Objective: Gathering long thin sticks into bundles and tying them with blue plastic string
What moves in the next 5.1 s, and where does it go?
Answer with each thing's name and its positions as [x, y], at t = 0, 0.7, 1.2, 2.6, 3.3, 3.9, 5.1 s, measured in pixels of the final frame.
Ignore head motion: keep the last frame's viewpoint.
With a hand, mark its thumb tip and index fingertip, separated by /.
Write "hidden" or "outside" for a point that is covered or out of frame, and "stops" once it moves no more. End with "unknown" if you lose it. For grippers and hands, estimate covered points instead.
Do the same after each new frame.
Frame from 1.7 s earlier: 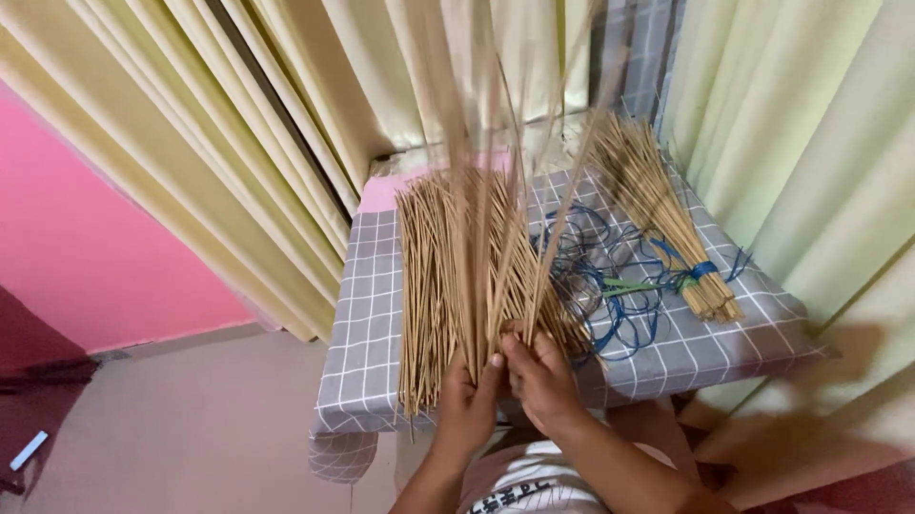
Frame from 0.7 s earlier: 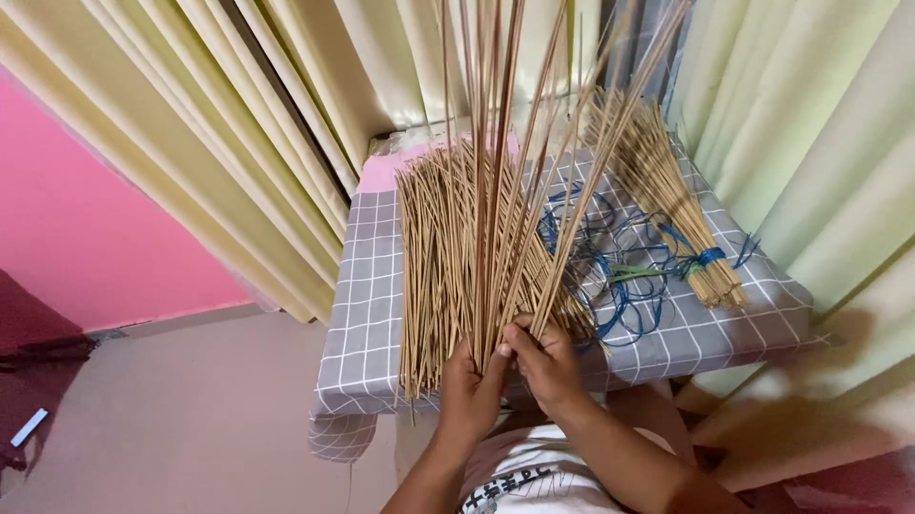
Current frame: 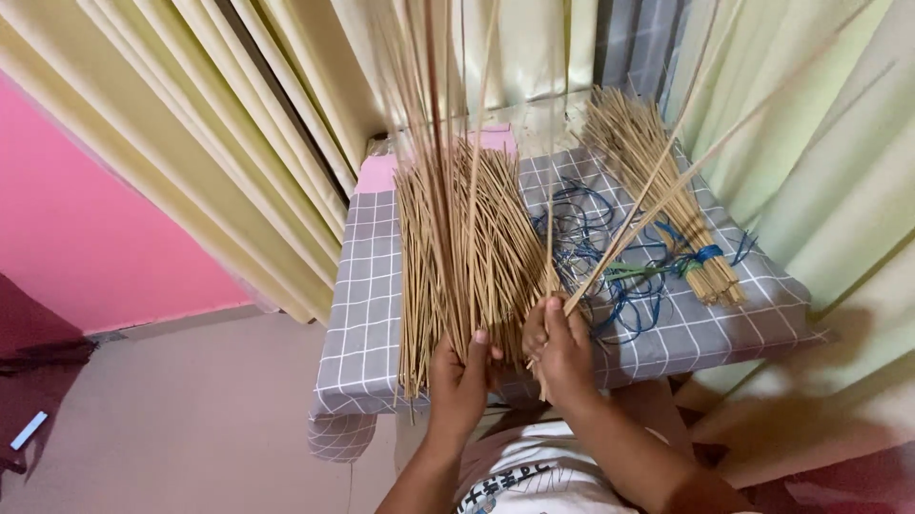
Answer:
bundle of long thin sticks: [650, 211] [605, 204] stops
handful of long thin sticks: [446, 186] [468, 190] [470, 193] [438, 193] [440, 197] [479, 191] [482, 192]
left hand: [482, 335]/[489, 342] [493, 340]/[503, 348] [497, 342]/[503, 348] [478, 336]/[487, 349] [486, 335]/[498, 339] [497, 341]/[508, 350] [495, 342]/[497, 370]
right hand: [553, 303]/[539, 311] [518, 322]/[512, 321] [511, 324]/[499, 315] [525, 311]/[521, 328] [531, 307]/[523, 311] [513, 317]/[503, 322] [517, 320]/[506, 313]

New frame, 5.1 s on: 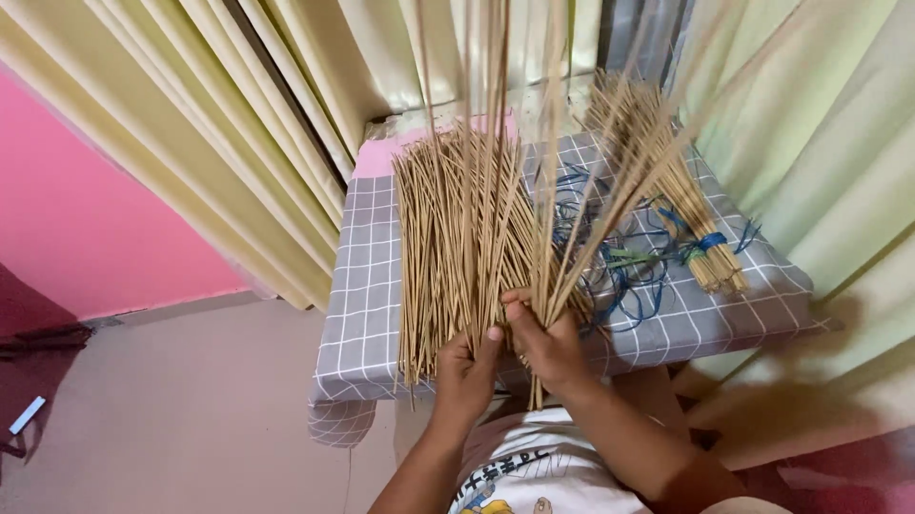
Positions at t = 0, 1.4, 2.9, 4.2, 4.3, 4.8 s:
handful of long thin sticks: [483, 178] [471, 182] [493, 181] [520, 189] stops
right hand: [517, 308]/[506, 301] [527, 301]/[514, 311] [525, 298]/[514, 306] [519, 303]/[516, 290] [520, 302]/[514, 297] [523, 296]/[516, 283]

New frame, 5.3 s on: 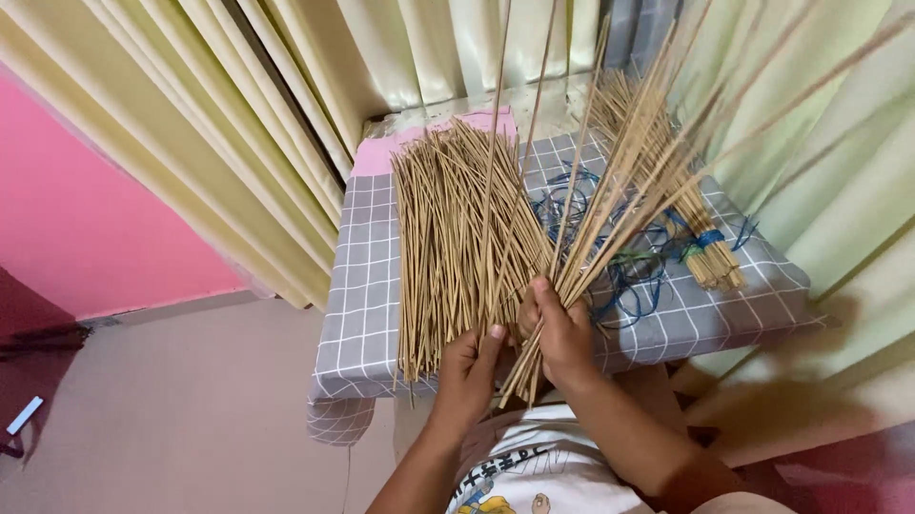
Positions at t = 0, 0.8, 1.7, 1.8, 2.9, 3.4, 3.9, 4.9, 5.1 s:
bundle of long thin sticks: [626, 188] [602, 185] [555, 201] [545, 198] [763, 270] [742, 246] [732, 227] [736, 198] [735, 197]
handful of long thin sticks: [503, 178] [530, 178] hidden hidden hidden hidden hidden hidden hidden
left hand: [499, 332]/[511, 356] [521, 348]/[517, 384] [532, 353]/[528, 308] [541, 359]/[533, 316] unknown
right hand: [540, 283]/[525, 293] [525, 296]/[514, 276] [506, 330]/[504, 319] [504, 332]/[500, 321] [704, 268]/[716, 277] [679, 271]/[677, 289] [672, 270]/[668, 270] [660, 268]/[658, 272] [660, 266]/[659, 269]

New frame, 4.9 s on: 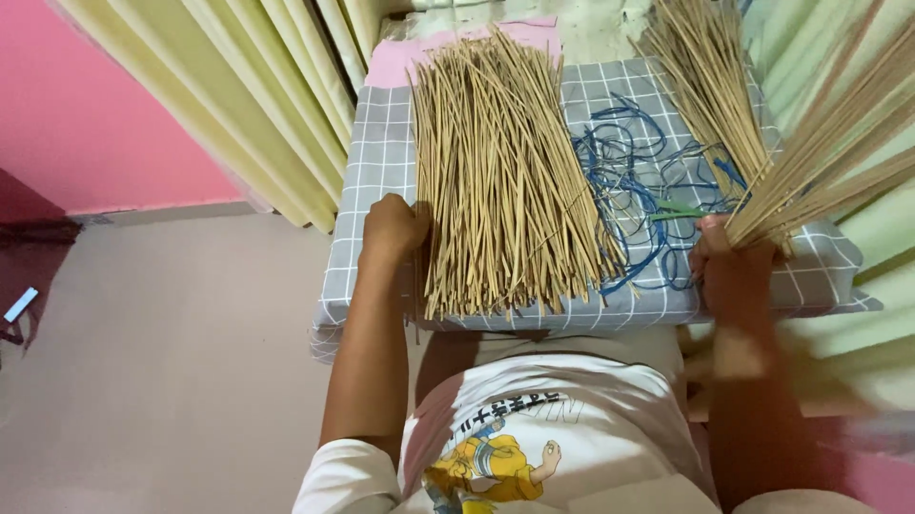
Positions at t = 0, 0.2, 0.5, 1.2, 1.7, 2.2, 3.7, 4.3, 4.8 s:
bundle of long thin sticks: [822, 150] [820, 148] [822, 145] [821, 152] [823, 160] [824, 149] [683, 100] [758, 89] [670, 124]
small bunch of thin sticks: hidden hidden [423, 187] [404, 175] [344, 109] [325, 93] [545, 102] [529, 99] [517, 112]
left hand: [421, 211]/[404, 230] [421, 208]/[401, 217] [422, 215]/[404, 222] [410, 196]/[416, 205] [359, 135]/[378, 149] [386, 198]/[400, 196] [536, 226]/[552, 224] [526, 224]/[542, 225] [521, 242]/[536, 232]
right hand: [708, 224]/[703, 227] [708, 221]/[705, 225] [705, 221]/[703, 224] [704, 223]/[702, 229] [703, 223]/[702, 227] [711, 220]/[703, 226] [593, 171]/[568, 181] [657, 113]/[633, 122] [553, 216]/[546, 212]

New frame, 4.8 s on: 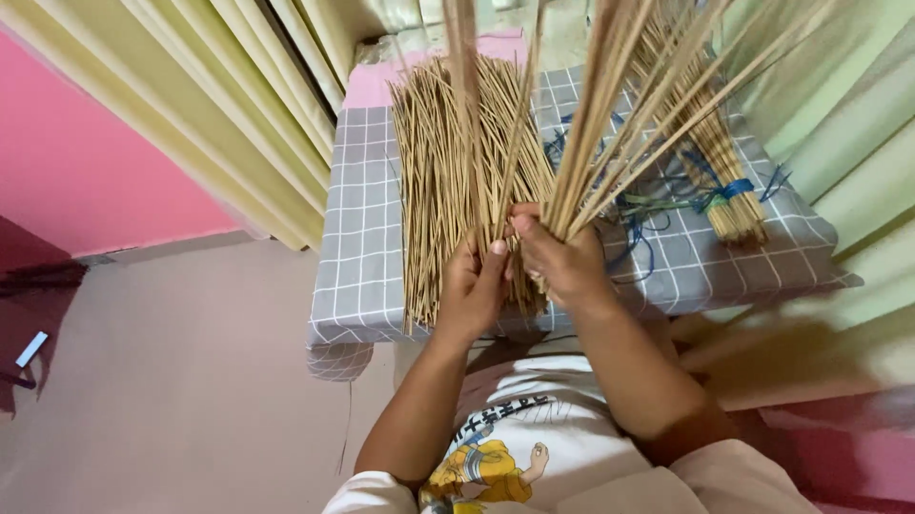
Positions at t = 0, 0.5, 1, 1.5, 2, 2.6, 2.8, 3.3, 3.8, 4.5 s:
bundle of long thin sticks: [622, 121] [645, 113] [629, 120] [619, 102] [629, 111] [642, 111] [641, 109] [650, 110] [654, 111] [653, 100]
small bunch of thin sticks: [479, 121] [452, 114] [463, 118] [510, 102] [537, 111] [542, 119] [535, 109] [541, 110] [544, 110] [577, 108]
left hand: [494, 244]/[508, 234] [475, 241]/[493, 242] [487, 241]/[506, 248] [495, 249]/[516, 268] [499, 254]/[521, 278] [503, 255]/[525, 292] [506, 259]/[530, 291] [509, 265]/[524, 297] [507, 264]/[524, 301] [519, 268]/[523, 314]
right hand: [521, 216]/[516, 214] [545, 202]/[531, 214] [523, 210]/[516, 219] [515, 219]/[512, 215] [518, 217]/[515, 225] [526, 216]/[517, 215] [527, 212]/[521, 214] [520, 216]/[523, 224] [524, 214]/[519, 207] [549, 212]/[519, 204]

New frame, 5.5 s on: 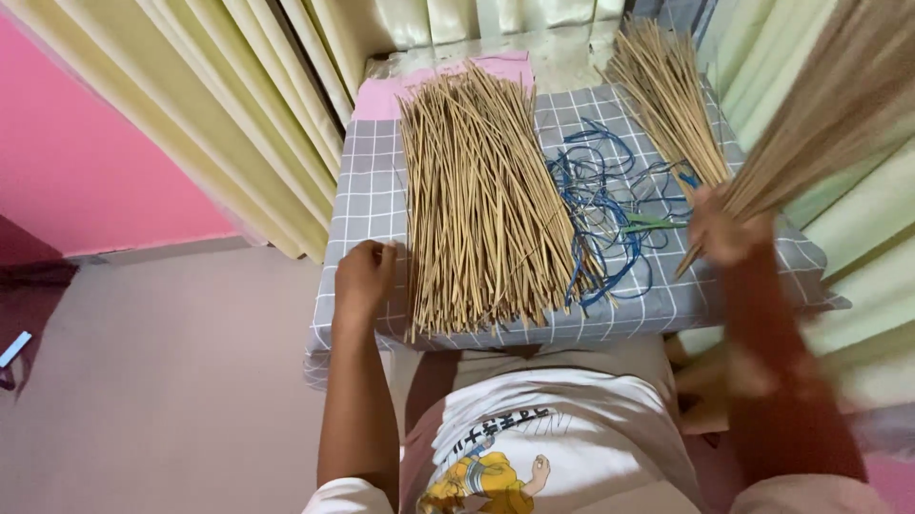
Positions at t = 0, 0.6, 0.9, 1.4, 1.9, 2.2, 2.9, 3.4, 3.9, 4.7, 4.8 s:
bundle of long thin sticks: [808, 121] [760, 143] [763, 144] [757, 145] [647, 143] [643, 137] [643, 139] [648, 141] [657, 139] [869, 103] [837, 125]
few long thin sticks: hidden [417, 218] [405, 206] [393, 159] [496, 147] [526, 147] [532, 144] [534, 148] [572, 152] hidden hidden
left hand: [390, 247]/[384, 255] [425, 228]/[414, 254] [403, 236]/[409, 245] [393, 237]/[404, 242] [495, 263]/[501, 274] [507, 270]/[507, 274] [512, 273]/[514, 285] [512, 273]/[515, 287] [521, 286]/[521, 297] [422, 262]/[419, 249] [401, 243]/[397, 242]
right hand: [709, 203]/[713, 199] [677, 225]/[684, 240] [677, 224]/[685, 239] [667, 203]/[647, 217] [538, 227]/[522, 224] [537, 232]/[528, 225] [518, 237]/[522, 235] [537, 229]/[532, 216] [538, 232]/[529, 219] [747, 134]/[761, 159] [721, 181]/[710, 193]

